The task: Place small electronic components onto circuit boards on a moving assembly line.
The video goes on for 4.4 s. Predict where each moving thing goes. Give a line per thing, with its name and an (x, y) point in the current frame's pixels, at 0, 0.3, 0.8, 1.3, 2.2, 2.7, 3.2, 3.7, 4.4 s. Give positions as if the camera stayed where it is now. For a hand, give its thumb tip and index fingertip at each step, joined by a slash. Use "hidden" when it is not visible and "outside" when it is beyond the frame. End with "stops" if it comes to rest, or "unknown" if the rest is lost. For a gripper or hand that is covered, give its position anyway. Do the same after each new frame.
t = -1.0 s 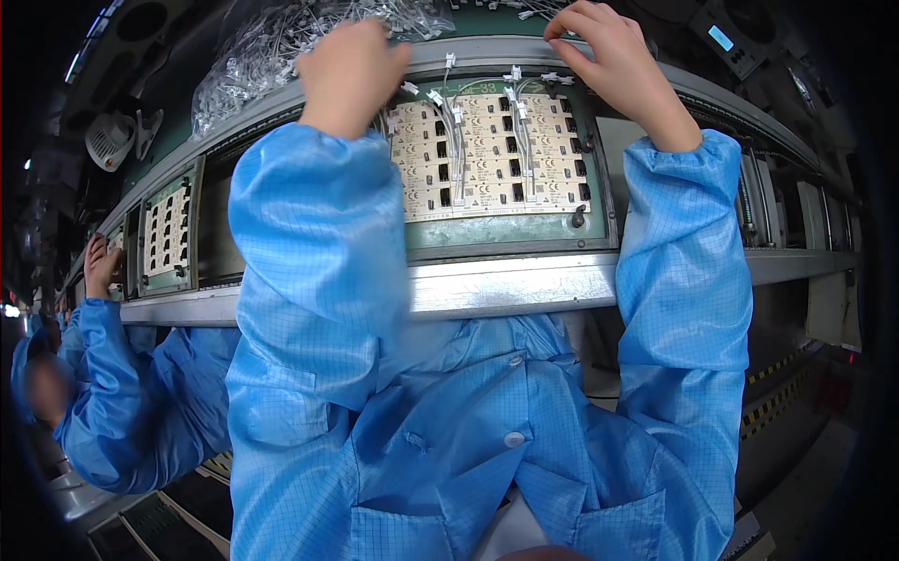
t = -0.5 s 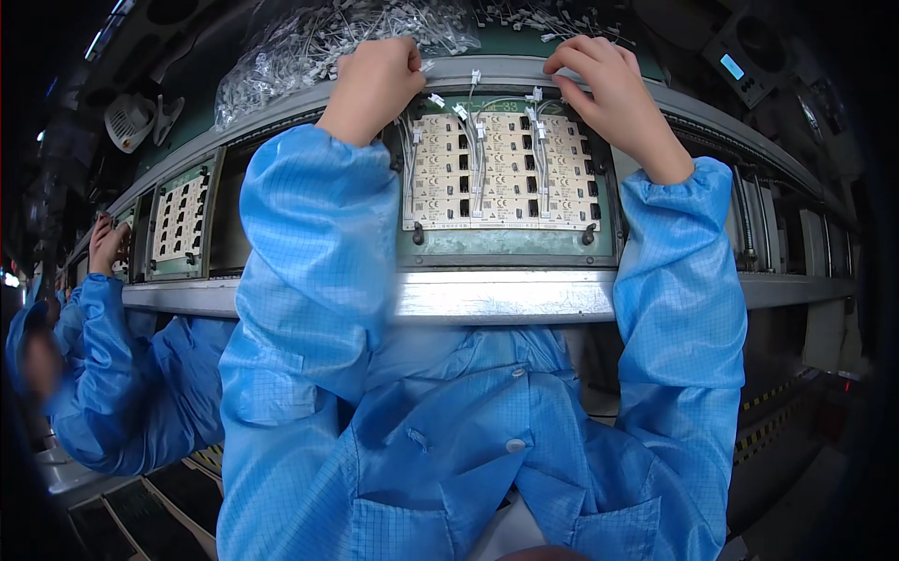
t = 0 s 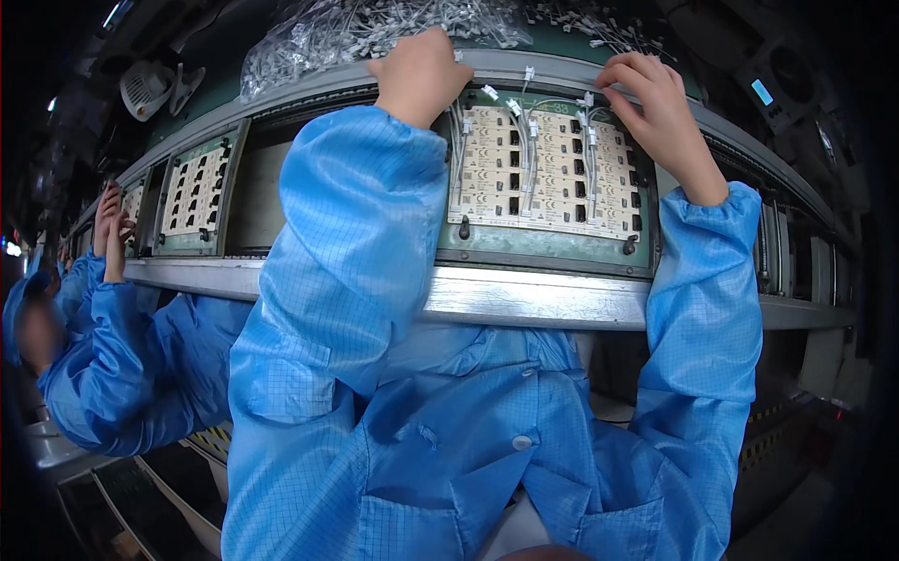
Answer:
left hand: (453, 70)/(446, 60) (460, 67)/(461, 61) (481, 76)/(493, 74) (479, 78)/(494, 76) (474, 76)/(483, 72) (497, 83)/(502, 75) (474, 86)/(490, 76) (469, 92)/(482, 83) (466, 89)/(479, 87)
right hand: (614, 91)/(607, 84) (615, 93)/(607, 84) (615, 91)/(607, 82) (575, 75)/(543, 54) (585, 98)/(573, 86) (576, 84)/(556, 69) (586, 99)/(579, 97) (583, 94)/(576, 84) (580, 92)/(576, 86)

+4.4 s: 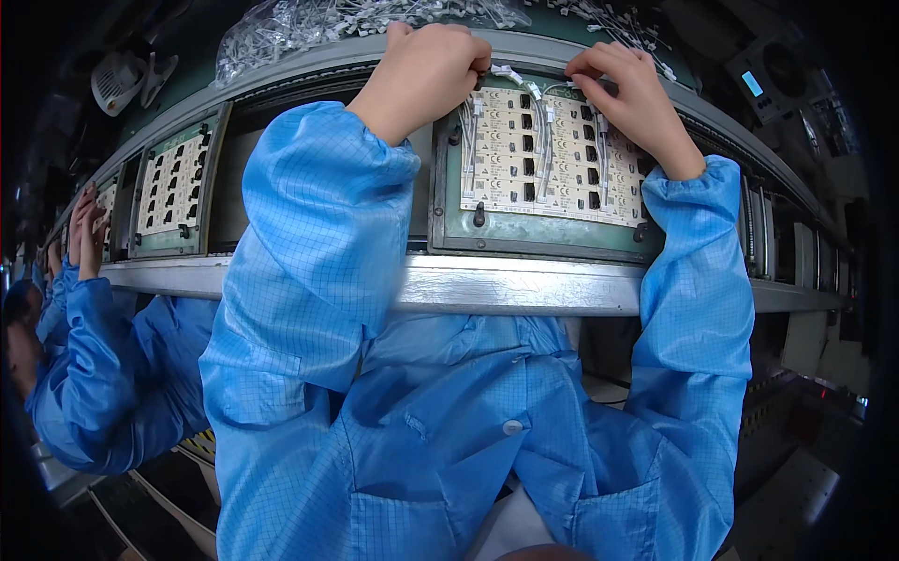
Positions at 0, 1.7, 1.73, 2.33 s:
left hand: (463, 70)/(476, 68) (455, 153)/(471, 151) (458, 157)/(470, 154) (460, 131)/(472, 119)
right hand: (580, 77)/(575, 71) (640, 207)/(628, 200) (639, 210)/(627, 203) (563, 119)/(563, 129)

